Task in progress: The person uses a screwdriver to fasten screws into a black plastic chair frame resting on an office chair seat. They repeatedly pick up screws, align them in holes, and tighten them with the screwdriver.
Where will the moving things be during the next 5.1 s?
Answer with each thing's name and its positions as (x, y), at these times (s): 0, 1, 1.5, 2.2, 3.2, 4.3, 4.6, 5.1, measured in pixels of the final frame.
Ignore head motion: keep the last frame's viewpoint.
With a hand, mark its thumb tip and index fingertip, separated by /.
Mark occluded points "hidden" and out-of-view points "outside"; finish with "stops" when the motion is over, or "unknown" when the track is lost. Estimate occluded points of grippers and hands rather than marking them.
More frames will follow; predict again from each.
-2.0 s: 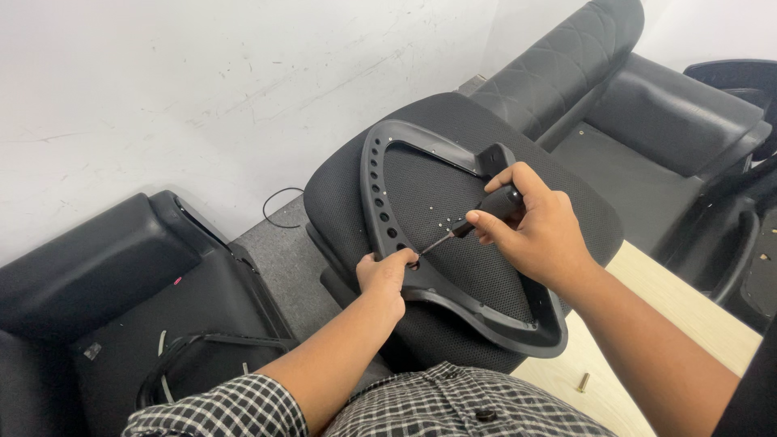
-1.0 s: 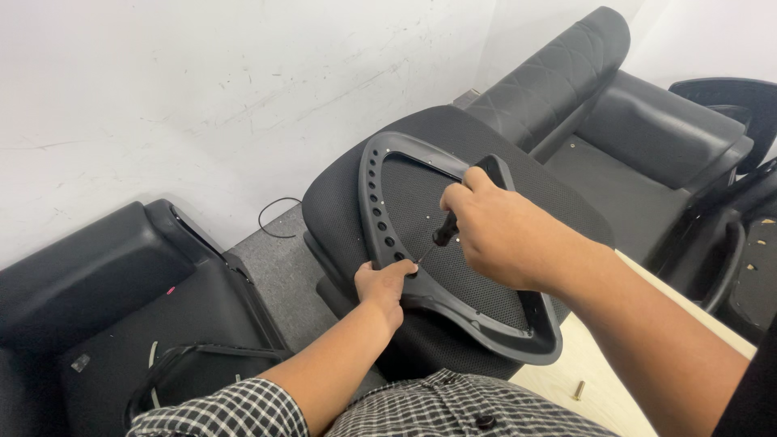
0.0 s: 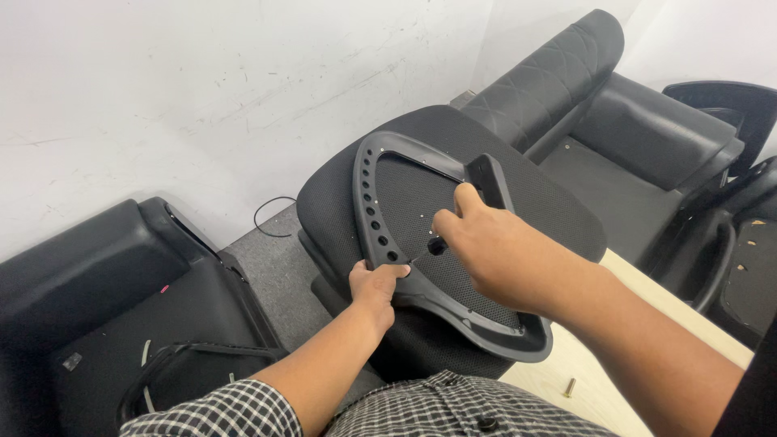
black-handled screwdriver: (438, 244) (434, 237) (447, 232) (424, 233) (442, 221) (436, 226) (436, 228) (440, 230)
left hand: (406, 268)/(387, 258) (404, 267)/(388, 257) (406, 270)/(387, 260) (406, 270)/(388, 259) (391, 244)/(395, 253) (398, 269)/(402, 265) (398, 253)/(399, 263) (395, 238)/(404, 261)
right hand: (473, 249)/(457, 236) (462, 235)/(446, 221) (476, 225)/(465, 214) (424, 217)/(438, 212) (452, 201)/(444, 202) (470, 227)/(441, 202) (441, 210)/(454, 207) (443, 207)/(457, 207)

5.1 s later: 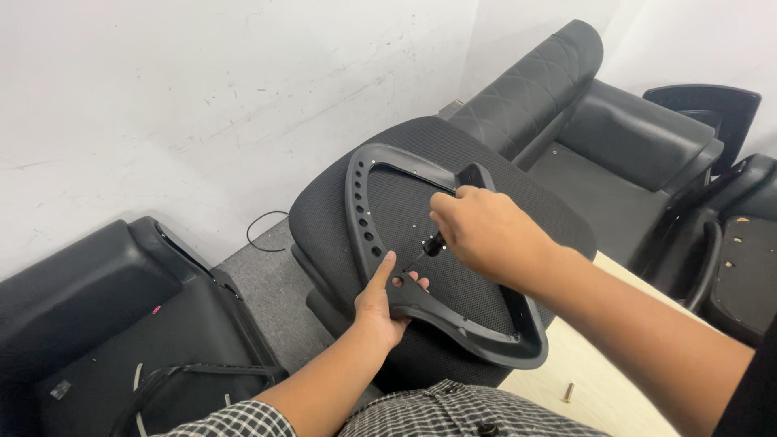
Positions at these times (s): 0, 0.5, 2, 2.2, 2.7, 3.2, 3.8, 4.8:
black-handled screwdriver: (435, 244) (418, 243) (425, 226) (421, 228) (420, 230) (423, 238) (428, 230) (420, 238)
left hand: (389, 251)/(399, 274) (391, 256)/(397, 277) (388, 260)/(398, 281) (391, 259)/(397, 281) (395, 266)/(398, 282) (378, 262)/(401, 285) (394, 266)/(398, 284) (373, 256)/(400, 279)
right hand: (436, 220)/(450, 221) (431, 231)/(432, 222) (438, 213)/(426, 208) (430, 217)/(420, 212) (427, 213)/(417, 211) (425, 225)/(448, 222) (462, 228)/(446, 213) (414, 214)/(435, 213)

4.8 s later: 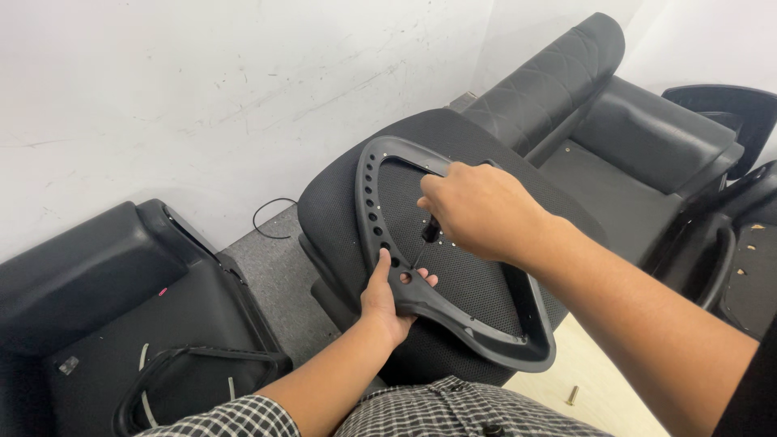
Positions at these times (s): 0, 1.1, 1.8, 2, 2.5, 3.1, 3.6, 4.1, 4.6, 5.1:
black-handled screwdriver: (431, 231) (431, 207) (427, 228) (420, 236) (445, 222) (426, 238) (453, 233) (492, 244) (477, 248) (477, 248)
left hand: (380, 247)/(407, 271) (411, 278)/(416, 273) (409, 280)/(413, 274) (410, 277)/(415, 273) (411, 280)/(414, 275) (410, 281)/(416, 273) (410, 279)/(418, 272) (413, 271)/(415, 275) stops
right hand: (425, 206)/(447, 206) (442, 194)/(459, 190) (443, 222)/(454, 208) (455, 230)/(433, 215) (455, 200)/(462, 190) (432, 233)/(443, 223) (464, 210)/(470, 204) (485, 277)/(497, 265) (454, 250)/(452, 245) (432, 243)/(441, 241)

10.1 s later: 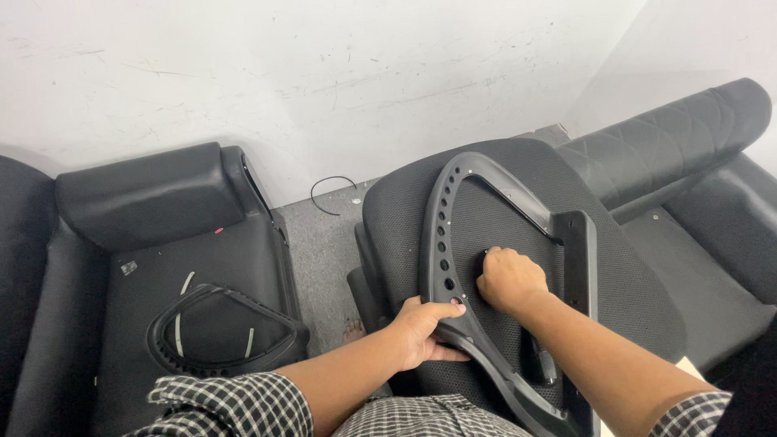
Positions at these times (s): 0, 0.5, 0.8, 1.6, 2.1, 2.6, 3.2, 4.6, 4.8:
black plastic armrest frame with holes: (437, 263) (437, 263) (439, 262) (436, 247) stops
left hand: (461, 305)/(450, 305) (463, 304)/(460, 307) (466, 309)/(415, 327) (492, 270)/(498, 268) (493, 270)/(495, 270) (483, 280)/(490, 269) (487, 279)/(489, 269) (498, 293)/(491, 288) (500, 306)/(489, 297)
right hand: (488, 276)/(499, 265) (486, 277)/(497, 267) (508, 294)/(507, 274) (516, 308)/(517, 281) (515, 299)/(514, 280) (515, 294)/(516, 285) (512, 297)/(510, 283) (509, 305)/(513, 285) (508, 311)/(511, 282)

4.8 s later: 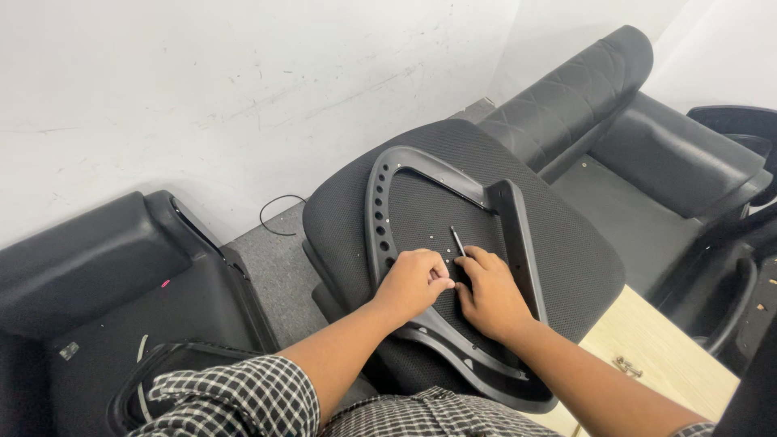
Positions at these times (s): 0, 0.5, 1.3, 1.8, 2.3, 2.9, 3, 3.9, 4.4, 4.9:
black-handled screwdriver: (470, 274) (470, 274) (470, 274) (470, 274) (470, 274) (470, 274) (470, 274) (463, 298) (488, 260) (502, 270)
small screw: (452, 283) (441, 296) (446, 298) hidden hidden hidden hidden hidden (423, 264) (422, 257)
left hand: (453, 283)/(441, 279) (444, 296)/(428, 297) (446, 298)/(441, 297) (439, 297)/(443, 295) (444, 298)/(438, 300) (445, 299)/(437, 302) (443, 296)/(436, 299) (439, 284)/(437, 292) (423, 264)/(426, 269) (419, 257)/(421, 265)
right hand: (462, 286)/(458, 259) (461, 312)/(458, 280) (458, 317)/(456, 288) (466, 314)/(457, 288) (464, 311)/(456, 284) (464, 310)/(454, 286) (463, 310)/(452, 287) (469, 322)/(465, 286) (514, 261)/(523, 247) (531, 267)/(537, 255)

